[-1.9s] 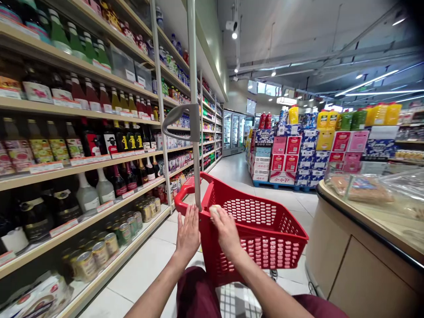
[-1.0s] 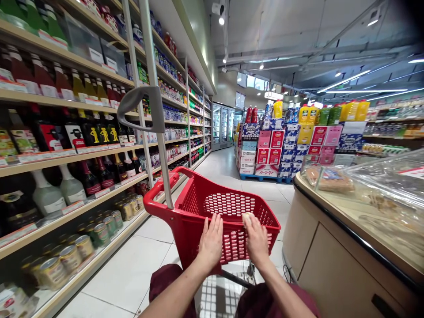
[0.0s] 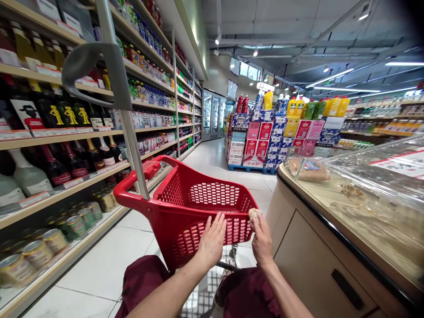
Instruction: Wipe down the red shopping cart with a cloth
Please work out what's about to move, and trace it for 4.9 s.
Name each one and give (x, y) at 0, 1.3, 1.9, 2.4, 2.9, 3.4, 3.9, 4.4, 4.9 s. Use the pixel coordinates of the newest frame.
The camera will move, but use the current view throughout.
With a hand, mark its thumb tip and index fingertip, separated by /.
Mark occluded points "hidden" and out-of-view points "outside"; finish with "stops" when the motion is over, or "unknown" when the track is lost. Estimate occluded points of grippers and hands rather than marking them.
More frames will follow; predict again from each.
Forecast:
small white cloth: (254, 216) (219, 228) (202, 241) (188, 219) (173, 226) (156, 236) (148, 206) (178, 224) (207, 218)
left hand: (221, 243)/(227, 224) (195, 253)/(204, 231) (183, 253)/(189, 231) (165, 257)/(173, 231) unknown
right hand: (259, 241)/(252, 225) (226, 243)/(216, 231) (209, 246)/(197, 237) (194, 242)/(184, 232) (178, 243)/(165, 235) (162, 243)/(145, 235) (153, 234)/(140, 224) (184, 238)/(172, 228) (214, 236)/(205, 225)

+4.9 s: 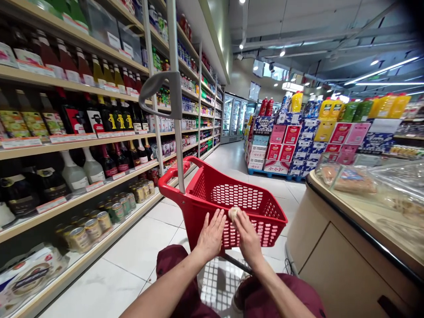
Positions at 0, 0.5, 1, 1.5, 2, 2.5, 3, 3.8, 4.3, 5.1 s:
small white cloth: (234, 214) (254, 219) (273, 237) (281, 221) (279, 217) (267, 216) (241, 211) (205, 202) (222, 204) (241, 206)
left hand: (220, 236)/(226, 216) (245, 240)/(252, 224) (265, 247)/(271, 231) (266, 245)/(272, 230) (227, 221)/(231, 207) (215, 221)/(219, 204) (205, 219)/(211, 203) (178, 213)/(183, 193) (193, 213)/(198, 195) (227, 221)/(232, 207)
right hand: (241, 232)/(233, 220) (261, 240)/(253, 226) (281, 248)/(271, 232) (290, 243)/(282, 225) (276, 226)/(268, 211) (268, 222)/(259, 211) (246, 220)/(237, 208) (211, 211)/(202, 199) (229, 211)/(222, 197) (257, 222)/(245, 207)

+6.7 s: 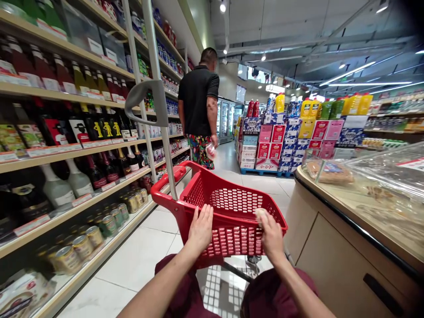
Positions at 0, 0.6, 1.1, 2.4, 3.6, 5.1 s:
small white cloth: (260, 216) (219, 209) (182, 198) (236, 212) (281, 219) (261, 214)
left hand: (211, 226)/(215, 209) (189, 221)/(194, 203) (175, 216)/(179, 197) (215, 226)/(218, 210) (232, 231)/(236, 214) (222, 228)/(225, 211)
right hand: (264, 230)/(254, 211) (231, 225)/(221, 208) (188, 211)/(182, 197) (247, 228)/(236, 212) (280, 233)/(272, 216) (260, 224)/(252, 208)

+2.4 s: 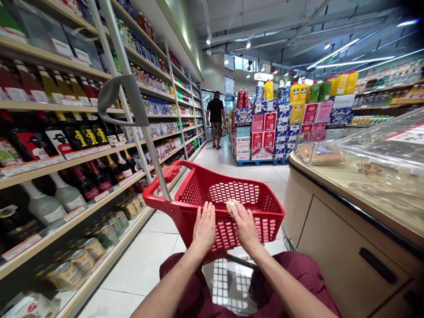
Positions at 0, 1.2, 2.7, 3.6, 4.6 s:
small white cloth: (231, 207) (276, 208) (256, 206) (209, 210) (187, 206)
left hand: (211, 223)/(213, 207) (229, 226)/(232, 209) (218, 225)/(221, 207) (194, 226)/(197, 207) (178, 222)/(182, 202)
right hand: (243, 221)/(232, 207) (277, 223)/(267, 206) (256, 216)/(246, 201) (222, 219)/(210, 206) (199, 214)/(190, 202)

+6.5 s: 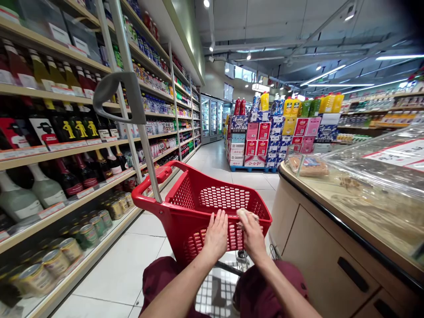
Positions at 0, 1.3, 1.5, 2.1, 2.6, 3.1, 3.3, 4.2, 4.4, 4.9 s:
small white cloth: (241, 215) (238, 213) (213, 217) (161, 206) (188, 211) (242, 213) (220, 213) (267, 213) (245, 213) (242, 214)
left hand: (224, 233)/(226, 215) (197, 230)/(201, 211) (188, 230)/(193, 210) (153, 222)/(159, 202) (171, 226)/(177, 206) (199, 228)/(204, 210) (205, 228)/(209, 211) (227, 230)/(231, 214) (226, 231)/(229, 214) (214, 228)/(219, 211)
right hand: (253, 227)/(243, 212) (241, 224)/(230, 210) (224, 224)/(213, 211) (168, 217)/(159, 206) (200, 220)/(190, 207) (239, 222)/(229, 208) (237, 223)/(226, 210) (263, 224)/(255, 209) (258, 226)/(248, 210) (249, 223)/(241, 210)

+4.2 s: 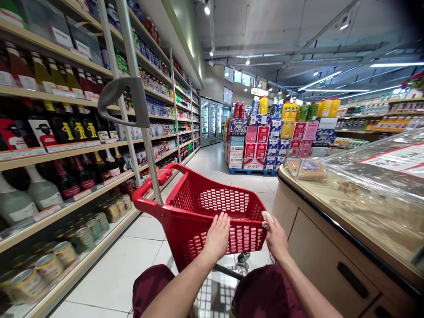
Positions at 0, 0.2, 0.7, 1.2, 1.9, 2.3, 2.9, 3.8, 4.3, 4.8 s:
red shopping cart: (205, 217) (205, 217) (205, 217) (205, 217) (205, 217) (205, 217) (205, 217) (202, 220) (195, 214) (190, 213)
small white cloth: (266, 218) (244, 217) (241, 219) (239, 217) (231, 219) (210, 219) (164, 210) (176, 168) (194, 198) (205, 177)
left hand: (226, 235)/(230, 219) (224, 235)/(228, 218) (213, 233)/(218, 215) (213, 235)/(217, 216) (203, 234)/(210, 215) (190, 233)/(195, 213) (147, 231)/(149, 207) (177, 220)/(176, 213) (181, 204)/(186, 209) (198, 205)/(201, 212)
right hand: (262, 229)/(254, 213) (257, 231)/(247, 214) (248, 228)/(240, 215) (252, 229)/(242, 215) (240, 228)/(230, 214) (221, 229)/(210, 214) (172, 220)/(162, 208) (184, 189)/(168, 181) (203, 198)/(186, 193) (216, 186)/(200, 181)

